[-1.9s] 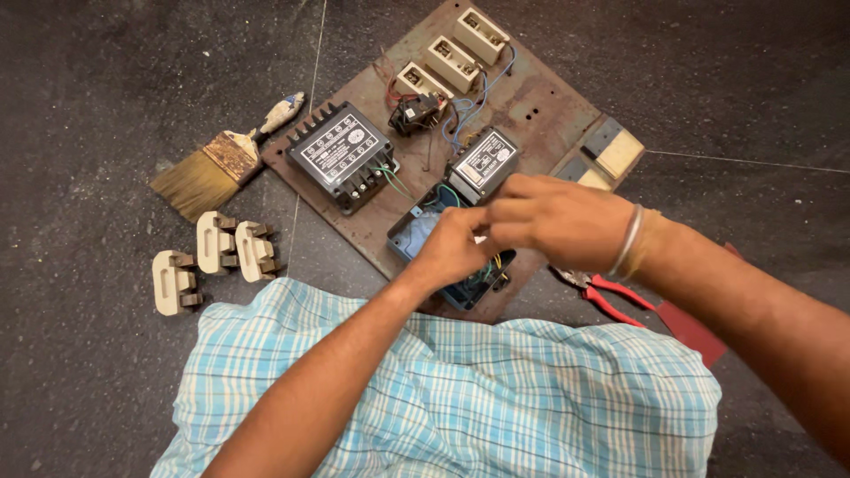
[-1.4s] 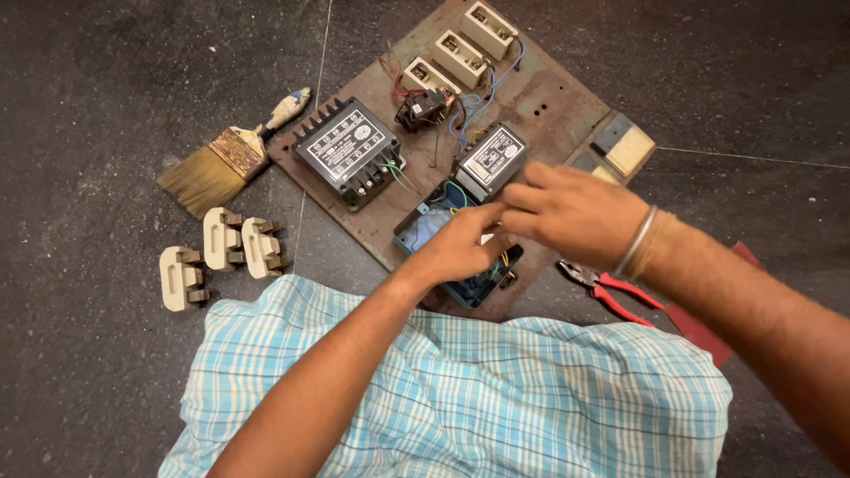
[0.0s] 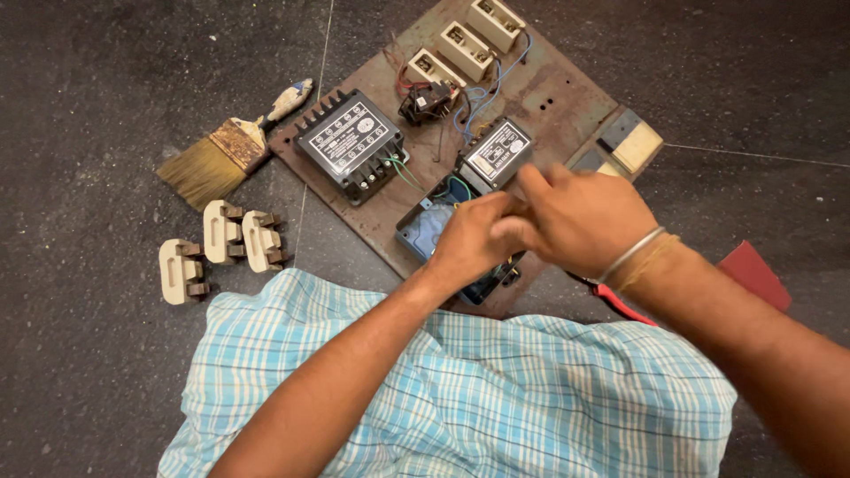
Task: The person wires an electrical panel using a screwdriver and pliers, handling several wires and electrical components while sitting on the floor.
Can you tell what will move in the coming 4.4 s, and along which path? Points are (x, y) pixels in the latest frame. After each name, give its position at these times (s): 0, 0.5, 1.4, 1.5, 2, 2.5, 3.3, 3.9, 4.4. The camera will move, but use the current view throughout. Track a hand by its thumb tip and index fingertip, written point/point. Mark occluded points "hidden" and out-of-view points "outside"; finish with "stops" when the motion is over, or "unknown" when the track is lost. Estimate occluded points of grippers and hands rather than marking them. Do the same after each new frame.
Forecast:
wooden-handled screwdriver: (519, 208) (507, 204) (476, 212) (478, 212) (484, 182) (593, 245) (549, 230) (546, 233) (542, 237)
yellow wire: (510, 257) (510, 257) (522, 220) (532, 212) (518, 226) stops
left hand: (532, 237)/(528, 210) (527, 227)/(509, 213) (494, 242)/(461, 219) (494, 244)/(460, 219) (492, 191)/(481, 186) (499, 235)/(497, 205) (476, 253)/(469, 228) stops
right hand: (504, 240)/(521, 201) (541, 231)/(513, 195) (528, 253)/(531, 249) (545, 238)/(547, 234) (571, 230)/(580, 221) (689, 208)/(645, 213) (597, 207)/(598, 191) (571, 208)/(594, 200) (566, 209)/(590, 200)

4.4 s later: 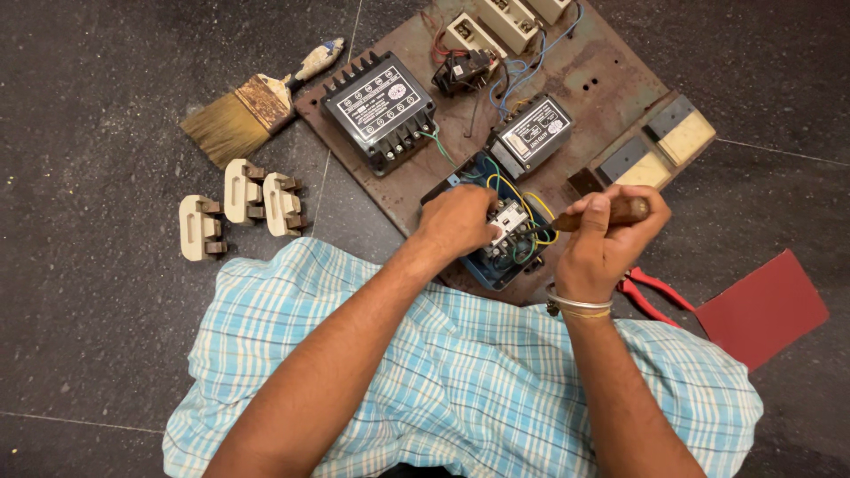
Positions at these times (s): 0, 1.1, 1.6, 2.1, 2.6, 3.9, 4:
wooden-handled screwdriver: (570, 222) (537, 202) (524, 197) (531, 209) (537, 215) (546, 208) (540, 192)
left hand: (495, 234)/(490, 211) (489, 229)/(489, 209) (490, 229)/(490, 209) (490, 232)/(491, 214) (520, 234)/(531, 203) (549, 229)/(550, 203) (550, 224)/(539, 192)
right hand: (600, 194)/(626, 186) (582, 152)/(561, 181) (560, 158)/(549, 189) (533, 183)/(544, 190) (562, 232)/(535, 229) (545, 218)/(540, 191) (534, 206)/(566, 182)

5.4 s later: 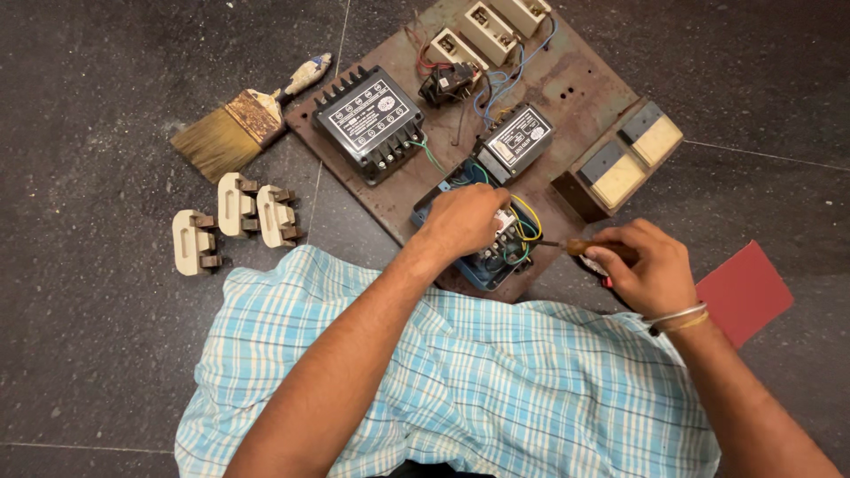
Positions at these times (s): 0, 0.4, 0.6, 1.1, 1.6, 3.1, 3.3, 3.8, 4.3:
wooden-handled screwdriver: (574, 247) (555, 213) (555, 209) (612, 229) (580, 262) (524, 211) (530, 203) (505, 217) (534, 224)
left hand: (494, 224)/(501, 207) (491, 233)/(502, 202) (491, 233)/(499, 201) (496, 232)/(510, 206) (488, 230)/(502, 217) (505, 233)/(510, 222) (502, 230)/(508, 219) (487, 237)/(489, 229) (513, 243)/(523, 224)
right hand: (589, 251)/(596, 236) (575, 219)/(564, 204) (560, 219)/(565, 202) (596, 231)/(615, 235) (599, 277)/(585, 251) (532, 203)/(539, 196) (509, 153)/(511, 160) (528, 163)/(534, 200) (593, 167)/(578, 204)

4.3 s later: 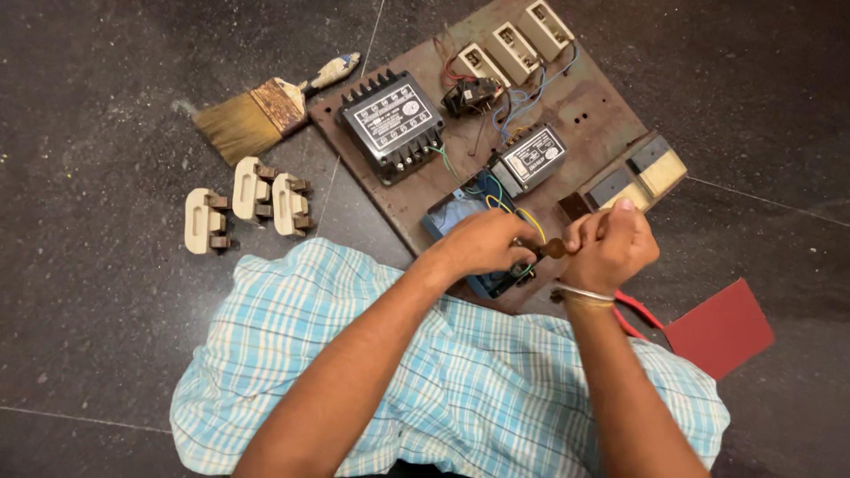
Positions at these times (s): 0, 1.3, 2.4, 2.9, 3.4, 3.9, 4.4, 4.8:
wooden-handled screwdriver: (556, 248) (538, 244) (530, 244) (532, 242) (546, 241) (554, 245) (546, 233) (555, 225)
left hand: (528, 264)/(540, 246) (526, 254)/(538, 243) (512, 257)/(522, 250) (524, 261)/(517, 248) (536, 261)/(535, 243) (554, 267)/(557, 251) (561, 255)/(563, 235) (563, 249)/(530, 223)
right hand: (623, 200)/(602, 234) (613, 193)/(590, 225) (567, 210)/(566, 240) (560, 220)/(575, 242) (563, 233)/(574, 222) (561, 264)/(558, 238) (574, 248)/(567, 238) (540, 240)/(575, 229)

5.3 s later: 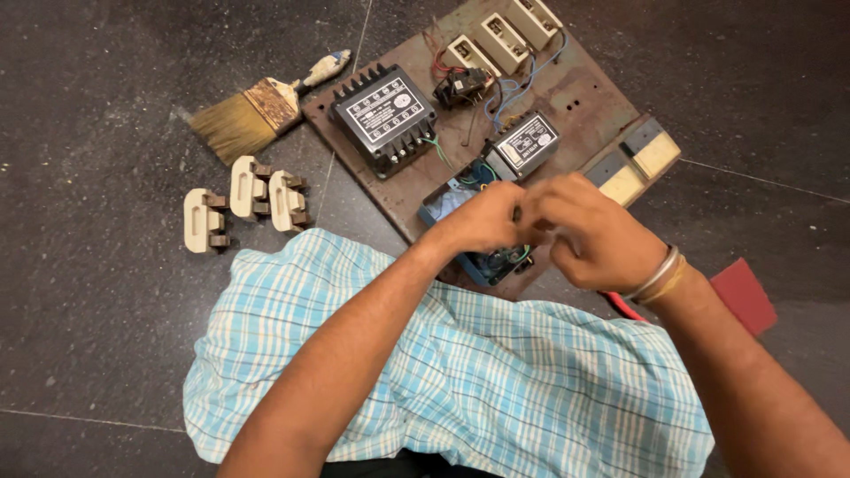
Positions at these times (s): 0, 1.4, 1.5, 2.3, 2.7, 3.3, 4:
wooden-handled screwdriver: (534, 216) (599, 238) (600, 249) (565, 236) (568, 228) (546, 209) (602, 207)
left hand: (544, 239)/(537, 231) (507, 231)/(499, 221) (503, 235)/(496, 222) (494, 248)/(490, 235) (489, 253)/(492, 234) stops
right hand: (553, 239)/(534, 227) (628, 239)/(639, 215) (630, 248)/(642, 226) (607, 216)/(610, 208) (612, 206)/(614, 200) (578, 161)/(574, 170) (678, 166)/(649, 170)

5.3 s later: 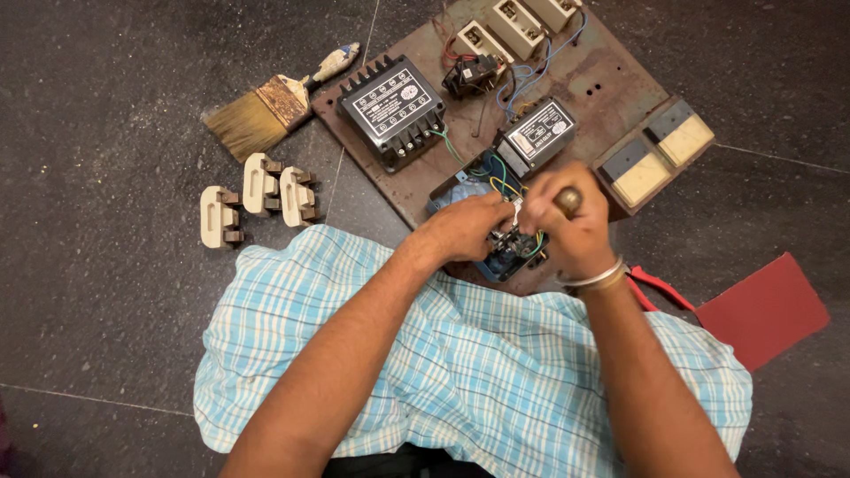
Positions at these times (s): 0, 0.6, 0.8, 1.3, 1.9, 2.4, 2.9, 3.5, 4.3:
wooden-handled screwdriver: (547, 215) (564, 245) (560, 249) (556, 252) (559, 243) (559, 236) (561, 235) (578, 235) (534, 222)
left hand: (485, 246)/(501, 229) (488, 243)/(513, 213) (486, 246)/(511, 209) (491, 250)/(504, 208) (495, 264)/(505, 209) (500, 268)/(504, 211) (502, 263)/(511, 215) stops
right hand: (542, 199)/(555, 196) (625, 219)/(615, 240) (623, 227)/(611, 244) (620, 238)/(609, 251) (626, 209)/(614, 227) (614, 190)/(609, 212) (608, 178)/(608, 201) (655, 203)/(639, 226) (528, 176)/(576, 176)

